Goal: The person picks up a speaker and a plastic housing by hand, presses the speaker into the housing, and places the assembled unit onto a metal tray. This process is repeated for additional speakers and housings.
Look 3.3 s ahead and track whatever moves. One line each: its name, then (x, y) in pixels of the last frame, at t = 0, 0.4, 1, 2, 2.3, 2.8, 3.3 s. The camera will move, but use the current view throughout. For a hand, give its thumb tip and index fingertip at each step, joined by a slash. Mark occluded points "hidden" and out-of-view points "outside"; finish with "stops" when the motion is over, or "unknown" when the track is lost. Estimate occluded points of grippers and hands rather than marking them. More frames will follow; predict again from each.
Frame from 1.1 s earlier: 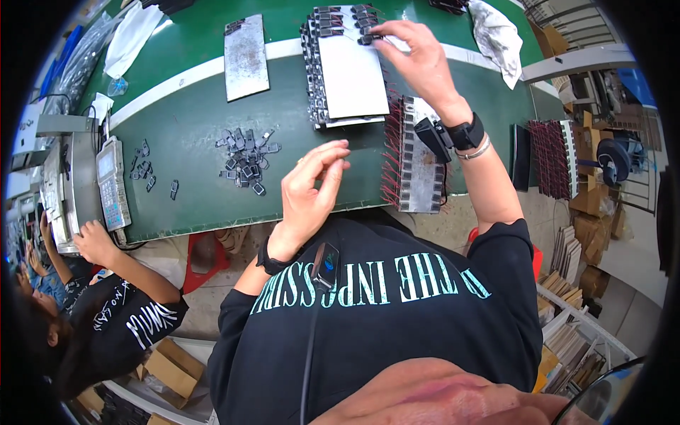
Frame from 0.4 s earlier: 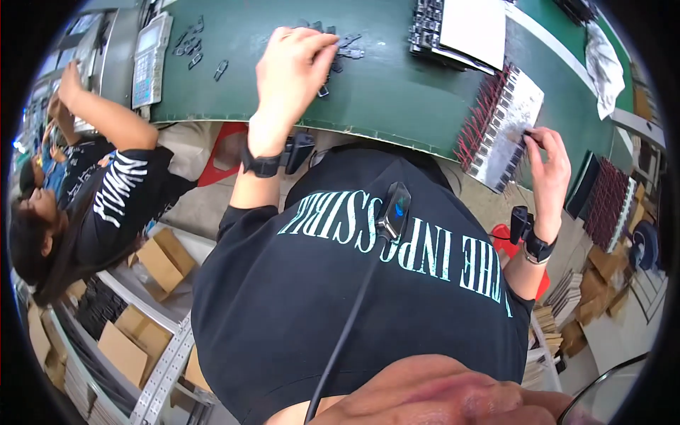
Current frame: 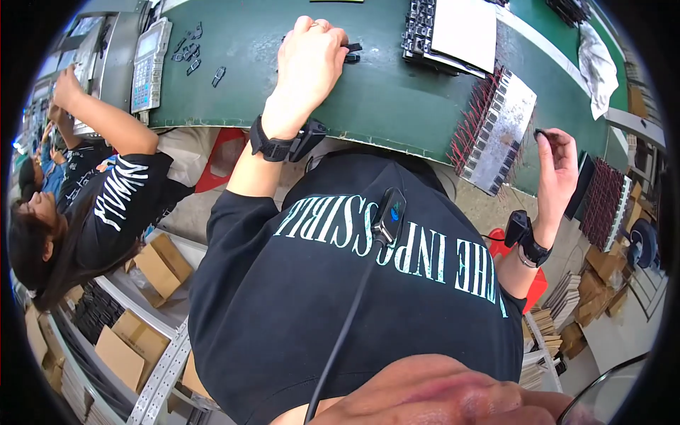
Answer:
small speaker with wires: (539, 133) (506, 63) (496, 28) (417, 2) (414, 8) (429, 21) outside
black plastic housing: (352, 57) (380, 70) (368, 14) (411, 3) (411, 9) (425, 21) outside
left hand: (342, 51)/(341, 41) (376, 59)/(374, 46) (360, 19)/(362, 7) (402, 11)/outside (402, 14)/outside (419, 28)/outside (411, 58)/(414, 63)
right hand: (537, 138)/(539, 133) (517, 66)/(512, 56) (502, 35)/(498, 26) (429, 4)/outside (429, 10)/(427, 2) (429, 28)/(426, 12) outside

